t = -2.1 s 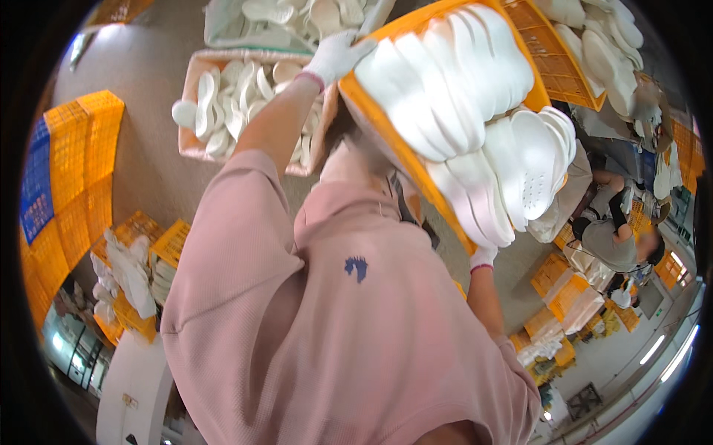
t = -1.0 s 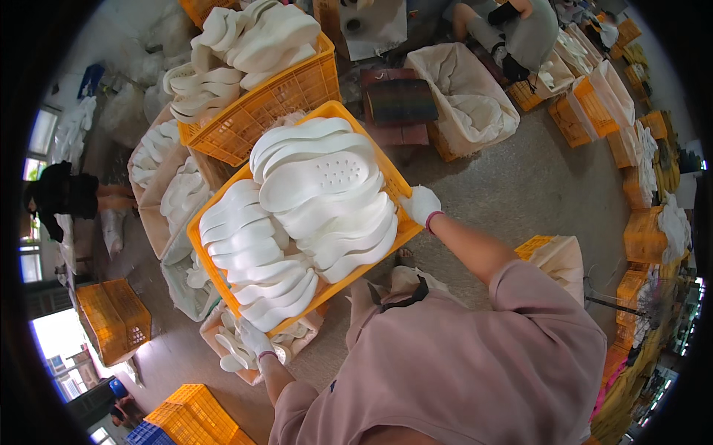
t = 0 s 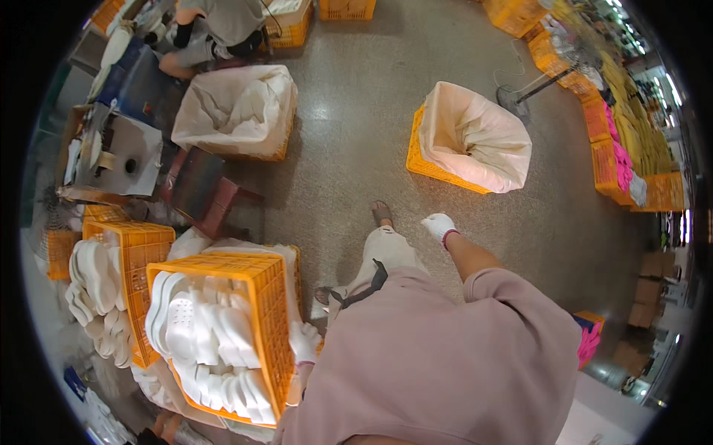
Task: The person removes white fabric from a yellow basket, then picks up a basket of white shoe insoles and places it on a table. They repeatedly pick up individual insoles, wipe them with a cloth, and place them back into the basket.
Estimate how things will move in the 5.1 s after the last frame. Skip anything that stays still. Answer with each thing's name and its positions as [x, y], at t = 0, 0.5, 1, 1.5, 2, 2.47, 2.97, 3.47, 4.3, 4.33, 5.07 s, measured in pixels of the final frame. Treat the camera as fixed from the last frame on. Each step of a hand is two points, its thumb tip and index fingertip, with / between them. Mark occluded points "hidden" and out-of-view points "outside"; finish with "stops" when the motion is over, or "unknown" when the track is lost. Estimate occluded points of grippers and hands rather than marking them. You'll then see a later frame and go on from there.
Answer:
orange crate with cream fabric liner: [470, 139] [463, 140] [451, 139] [384, 143] [344, 128] [297, 110] stops
crate with off-white fabric liner: [236, 111] [236, 111] [236, 111] [236, 111] [236, 111] [223, 112] [224, 112] [234, 114] [214, 116] stops
dark striped seat cushion: [196, 184] [196, 184] [196, 184] [196, 184] [196, 184] [196, 184] [196, 184] [196, 184] [194, 181] [194, 180] [158, 184]
left hand: [297, 323]/[301, 331] [358, 323]/[360, 327] [375, 335]/[382, 339] [298, 290]/[306, 292] [301, 310]/[303, 308] [289, 305]/[297, 312] [305, 328]/[311, 332] [290, 304]/[301, 314] [208, 210]/[210, 215] [208, 210]/[211, 215] [185, 195]/[182, 206]
right hand: [425, 222]/[430, 222] [435, 153]/[442, 153] [442, 156]/[445, 160] [383, 146]/[391, 147] [362, 184]/[367, 180] [259, 116]/[261, 116] [263, 134]/[267, 131] [267, 145]/[274, 139] [220, 166]/[228, 160] [218, 166]/[226, 161] [212, 150]/[224, 136]

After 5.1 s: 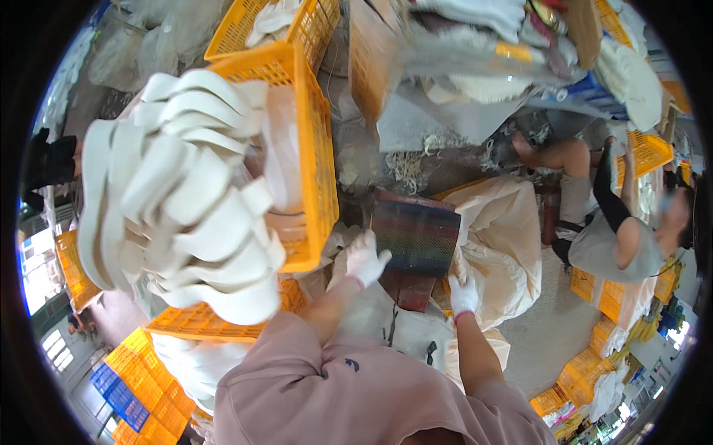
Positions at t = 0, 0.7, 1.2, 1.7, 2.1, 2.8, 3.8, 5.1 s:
orange crate with cream fabric liner: [490, 350] [490, 350] [490, 350] [490, 350] [490, 350] [490, 350] hidden [453, 360]
crate with off-white fabric liner: [499, 245] [499, 245] [499, 245] [499, 245] [499, 245] [514, 266] [512, 248] [499, 251]
left hand: [388, 255]/[370, 236] [332, 289]/[330, 277] [361, 299]/[360, 294] [370, 273]/[365, 271] [390, 227]/[382, 228] [385, 193]/[380, 194] [426, 193]/[418, 185] [386, 151]/[382, 149]
right hand: [450, 277]/[466, 276] [470, 304]/[492, 292] [474, 312]/[487, 301] [497, 251]/[504, 251] [494, 258]/[498, 259] [493, 228]/[503, 232] [466, 238]/[467, 239] [428, 343]/[426, 352]

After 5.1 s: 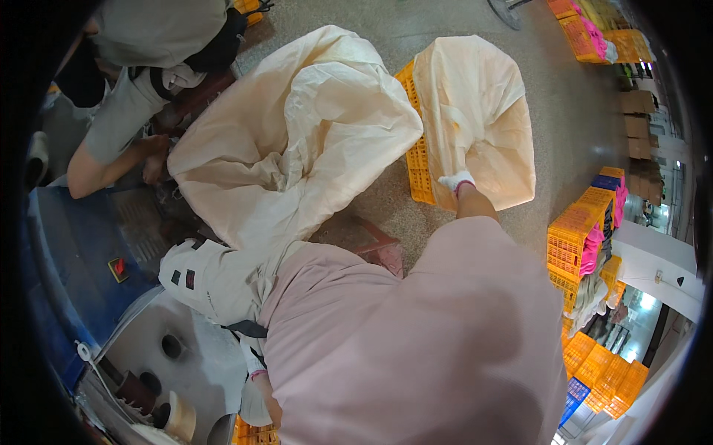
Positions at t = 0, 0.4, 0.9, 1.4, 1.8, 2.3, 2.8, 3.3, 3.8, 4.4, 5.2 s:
orange crate with cream fabric liner: [470, 120] [452, 151] hidden hidden hidden hidden hidden hidden hidden hidden hidden
orange crate of off-white insoles: [254, 432] [254, 432] [254, 432] outside outside outside outside outside outside outside outside
left hand: [245, 332]/[246, 327] [244, 330]/[242, 324] [256, 368]/[248, 368] outside [361, 435]/[370, 432] [359, 441]/[363, 441] [336, 354]/[337, 352] outside outside outside outside
right hand: [450, 173]/[463, 169] [402, 212]/[409, 210] [329, 166]/[332, 162] outside/[287, 440] outside/[286, 443] outside outside outside outside outside outside/[282, 438]

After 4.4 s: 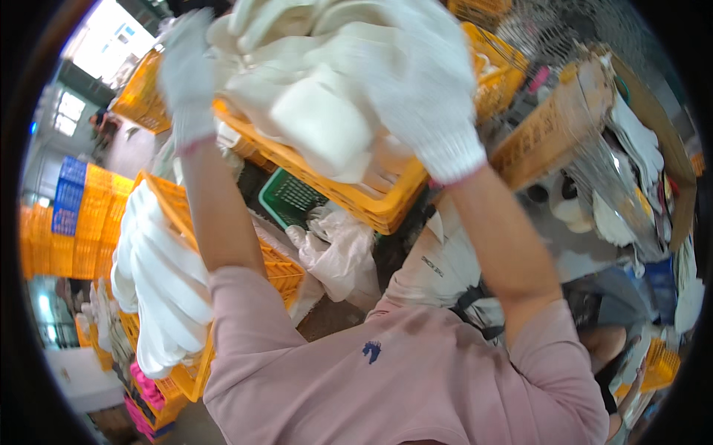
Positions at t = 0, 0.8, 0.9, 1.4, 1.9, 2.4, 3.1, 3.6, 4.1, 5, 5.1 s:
orange crate of off-white insoles: [329, 106] [337, 109] [337, 114] [366, 111] [359, 115] [385, 132] stops
white perforated insole: hidden hidden hidden hidden hidden [452, 77] [469, 90] [501, 91] [496, 210] [570, 289] [575, 289]
white perforated insole: hidden hidden hidden hidden hidden [383, 39] [369, 66] [369, 66] [369, 66] hidden hidden
left hand: [221, 34]/[218, 24] [262, 141]/[255, 139] [266, 147]/[256, 144] [334, 163]/[300, 155] [340, 182]/[300, 169] [372, 26]/[344, 20] [448, 150]/[414, 81] [418, 101]/[389, 77] [358, 39]/[377, 11] [564, 262]/[566, 261] [573, 265]/[574, 263]
right hand: [362, 65]/[374, 28] [372, 160]/[426, 145] [369, 173]/[420, 158] [463, 168]/[437, 174] [394, 228]/[419, 177] [386, 123]/[448, 76] [444, 125]/[479, 86] [542, 127]/[510, 79] [486, 298]/[502, 210] [553, 320]/[570, 315] [553, 320]/[576, 319]

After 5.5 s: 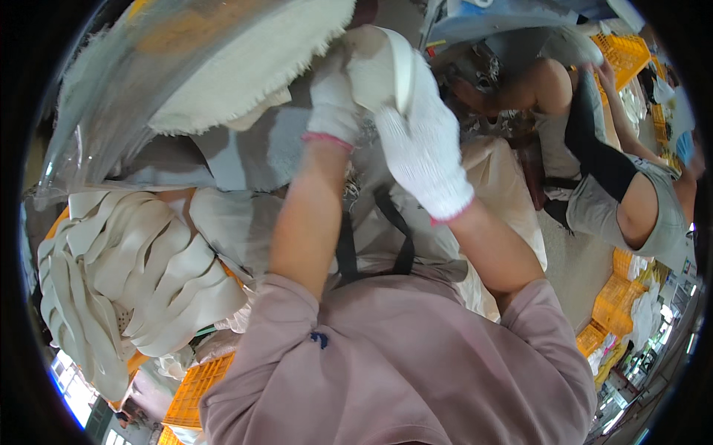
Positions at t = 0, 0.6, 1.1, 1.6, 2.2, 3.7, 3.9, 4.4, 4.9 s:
white perforated insole: [379, 69] [358, 113] [392, 84] [330, 95] [311, 155] [290, 128] [294, 127] [293, 120] [333, 139]
left hand: [336, 51]/[346, 45] [348, 92]/[350, 82] [363, 71]/[370, 66] [326, 109]/[304, 105] [274, 110]/[316, 94] [270, 95]/[296, 79] [273, 101]/[295, 86] [270, 95]/[296, 83] [274, 96]/[298, 80]
right hand: [385, 105]/[412, 54] [346, 99]/[380, 63] [397, 115]/[444, 69] [352, 56]/[372, 42] [331, 193]/[313, 160] [282, 175]/[296, 123] [278, 161]/[300, 116] [304, 159]/[301, 142] [364, 178]/[355, 158]

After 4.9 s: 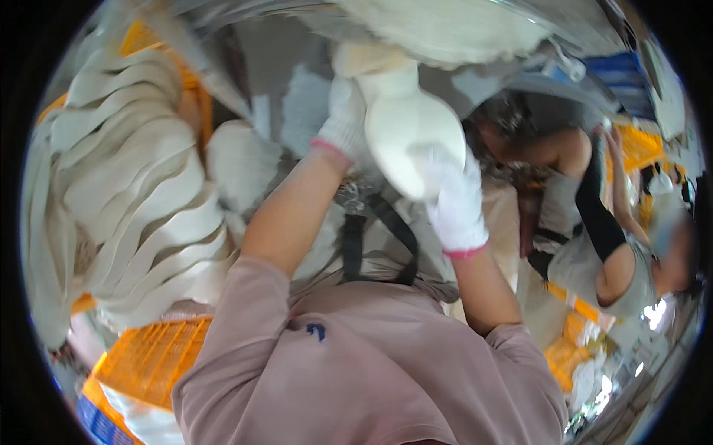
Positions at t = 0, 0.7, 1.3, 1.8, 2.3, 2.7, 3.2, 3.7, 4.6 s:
white perforated insole: hidden hidden hidden [283, 292] [424, 147] [434, 70] [475, 90] [436, 137] [383, 99]
left hand: [354, 63]/[378, 59] [336, 76]/[353, 78] unknown
right hand: [424, 177]/[418, 155] [407, 156]/[405, 127] [459, 206]/[463, 186] [361, 299]/[312, 267] [465, 196]/[479, 167] [467, 94]/[479, 74] [474, 114]/[517, 85] [441, 70]/[459, 58] [368, 111]/[386, 87]

